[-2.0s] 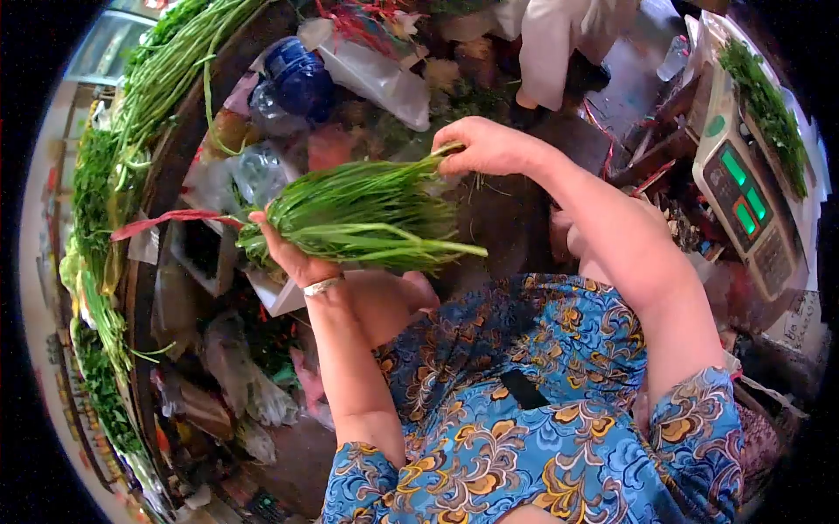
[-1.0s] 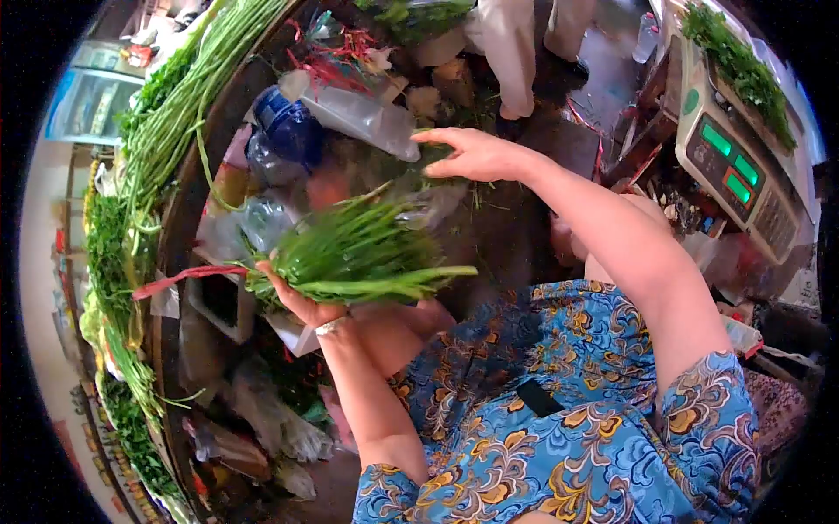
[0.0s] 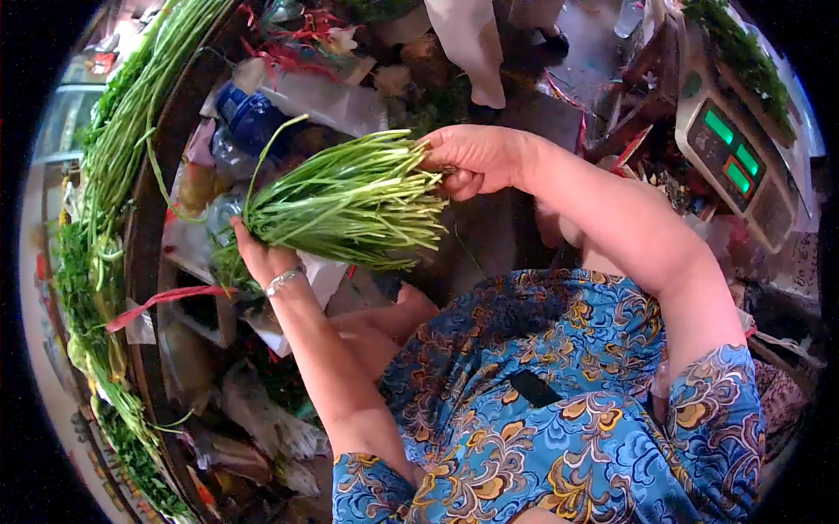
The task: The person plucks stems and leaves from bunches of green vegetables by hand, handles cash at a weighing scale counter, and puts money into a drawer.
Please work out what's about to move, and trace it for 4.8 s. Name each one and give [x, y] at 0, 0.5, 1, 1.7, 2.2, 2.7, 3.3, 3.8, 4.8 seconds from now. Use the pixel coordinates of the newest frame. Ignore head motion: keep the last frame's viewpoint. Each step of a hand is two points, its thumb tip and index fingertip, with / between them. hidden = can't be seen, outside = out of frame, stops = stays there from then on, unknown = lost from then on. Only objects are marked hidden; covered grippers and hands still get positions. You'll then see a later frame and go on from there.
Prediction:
bunch of green garlic chives: [334, 206] [308, 224] [304, 206] [328, 226] [322, 233] [311, 235] [322, 233] [314, 234] [318, 213]
left hand: [231, 217]/[253, 199] [222, 237]/[239, 213] [258, 211]/[231, 198] [236, 210]/[259, 205] [235, 224]/[260, 211] [224, 233]/[247, 220] [227, 223]/[248, 217] [222, 234]/[245, 219] [226, 226]/[247, 208]
right hand: [408, 168]/[406, 173] [428, 136]/[431, 140] [402, 234]/[387, 189] [411, 177]/[424, 180] [438, 141]/[445, 144] [443, 122]/[446, 123] [399, 172]/[396, 172] [422, 150]/[428, 154] [375, 233]/[372, 211]

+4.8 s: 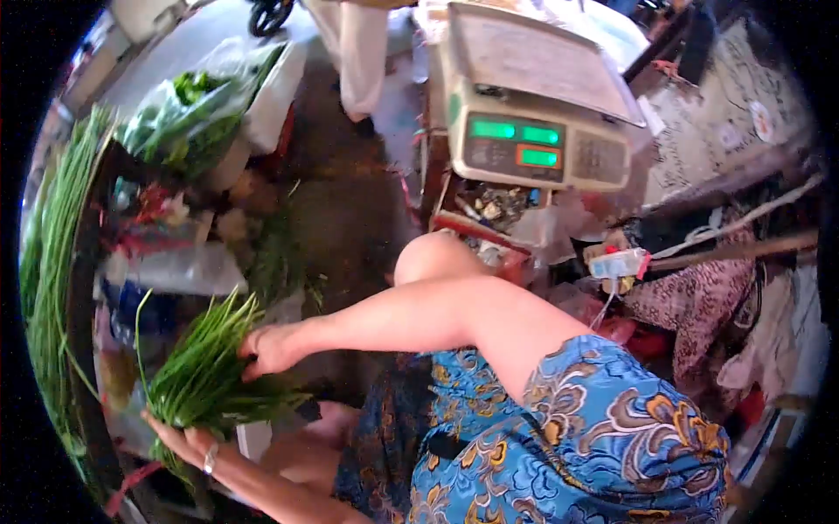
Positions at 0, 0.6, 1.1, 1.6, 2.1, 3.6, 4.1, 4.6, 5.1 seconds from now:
right hand: [251, 379]/[244, 361] [264, 353]/[263, 340] [266, 352]/[275, 339] [258, 351]/[275, 342] [253, 324]/[268, 324] [264, 256]/[272, 255] [255, 272]/[263, 268] [255, 285]/[251, 281] [254, 300]/[262, 293]

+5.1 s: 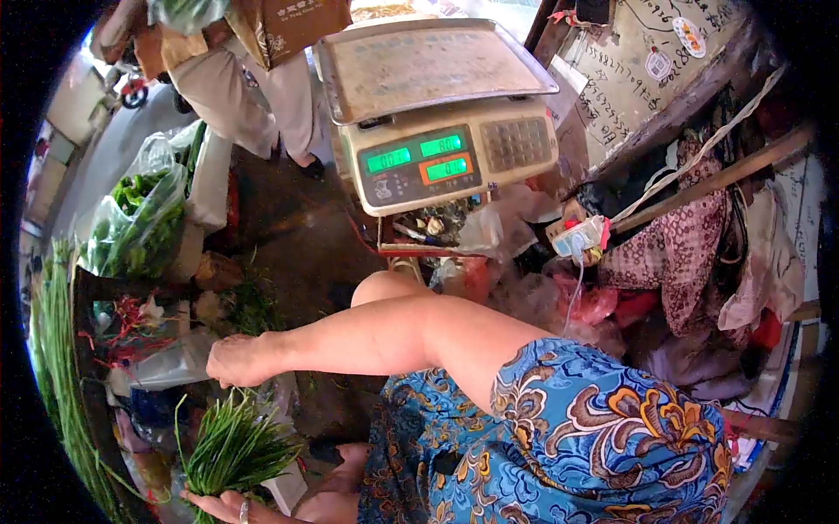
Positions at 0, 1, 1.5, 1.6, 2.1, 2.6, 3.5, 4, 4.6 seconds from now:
bunch of green garlic chives: [232, 452] [233, 451] [232, 454] [232, 453] [234, 452] [223, 462] [210, 478] [229, 464] [227, 472]
right hand: [231, 386]/[237, 377] [246, 380]/[233, 381] [240, 383]/[239, 380] [237, 383]/[237, 380] [239, 389]/[237, 376] [236, 403]/[234, 382] [224, 420]/[228, 421] [231, 398]/[223, 392] [236, 365]/[241, 360]

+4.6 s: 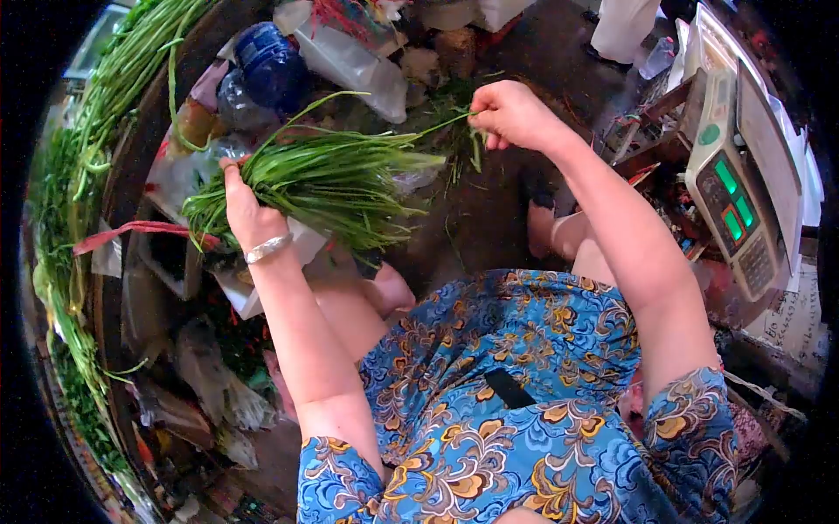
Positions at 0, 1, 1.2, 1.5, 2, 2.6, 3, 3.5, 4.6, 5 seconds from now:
bunch of green garlic chives: [315, 183] [319, 161] [305, 176] [306, 177] [282, 181] [314, 154] [309, 175] [301, 175] [282, 182] [299, 174]
left hand: [227, 158]/[247, 157] [215, 155]/[240, 143] [209, 171]/[232, 160] [209, 172]/[233, 161] [197, 182]/[218, 168] [215, 155]/[243, 145] [216, 163]/[240, 153] [208, 169]/[233, 158] [196, 183]/[220, 164] [201, 157]/[237, 168]
right hand: [474, 121]/[481, 124] [389, 209]/[385, 192] [409, 201]/[414, 206] [420, 186]/[430, 197] [448, 162]/[458, 177] [392, 179]/[385, 160] [397, 190]/[391, 181] [412, 157]/[402, 159] [499, 145]/[501, 141] [489, 124]/[477, 84]

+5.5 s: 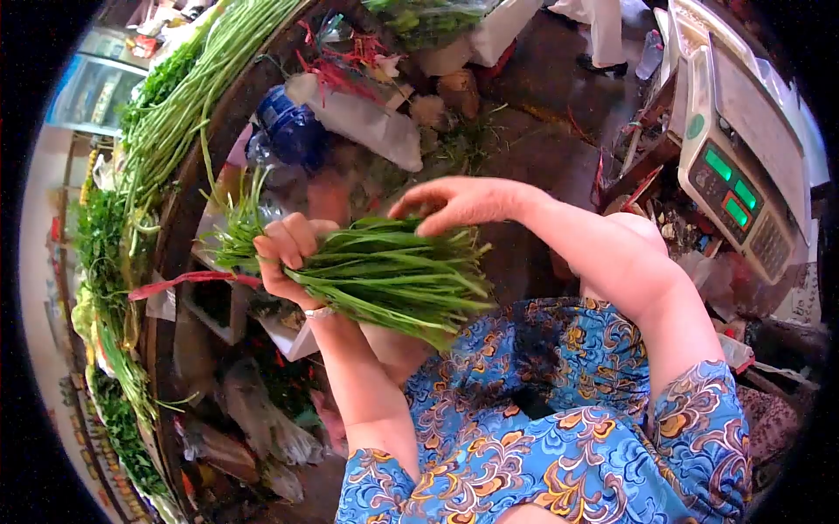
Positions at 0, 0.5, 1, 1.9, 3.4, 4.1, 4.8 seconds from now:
bunch of green garlic chives: [370, 272] [363, 269] [355, 263] [343, 279] [333, 257] [358, 258] [349, 245]
left hand: [256, 237]/[287, 265] [232, 251]/[258, 269] [229, 252]/[251, 271] [216, 262]/[248, 284] [228, 244]/[252, 263] [237, 234]/[260, 248] [237, 235]/[260, 247]
right hand: [423, 236]/[399, 220] [441, 218]/[433, 222] [457, 188]/[473, 199] [427, 239]/[405, 220] [481, 145]/[477, 141] [453, 243]/[441, 244] [473, 200]/[483, 204]

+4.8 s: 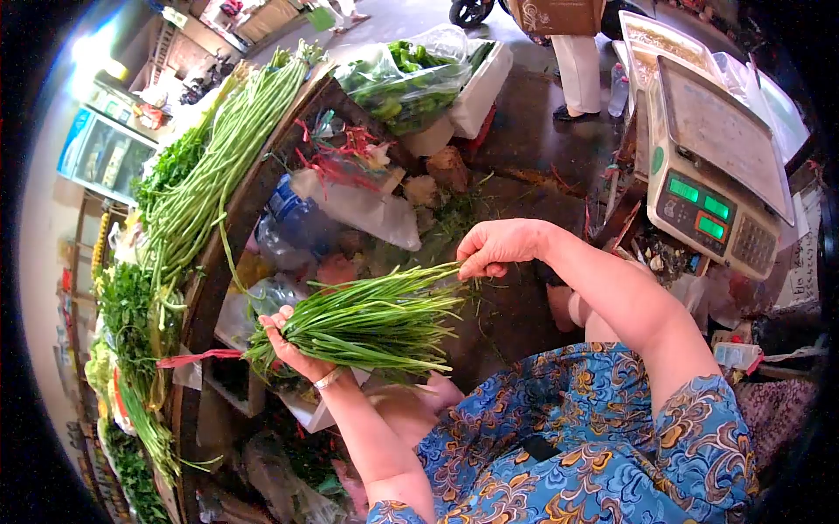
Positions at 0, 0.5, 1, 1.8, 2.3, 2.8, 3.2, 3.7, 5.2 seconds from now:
bunch of green garlic chives: [361, 325] [345, 331] [365, 316] [351, 320] [357, 320] [367, 315] [367, 314] [362, 316] [371, 328]
left hand: [261, 318]/[283, 329] [254, 324]/[275, 335] [272, 308]/[295, 317] [261, 319]/[279, 320] [260, 318]/[278, 324] [273, 309]/[291, 313] [276, 306]/[295, 311] [268, 311]/[287, 316] [263, 318]/[285, 333]
right hand: [462, 278]/[471, 280] [480, 220]/[487, 230] [448, 299]/[432, 279] [459, 265]/[463, 273] [448, 280]/[439, 273] [432, 267]/[437, 271] [442, 257]/[449, 264] [459, 246]/[472, 255] [455, 288]/[456, 291]

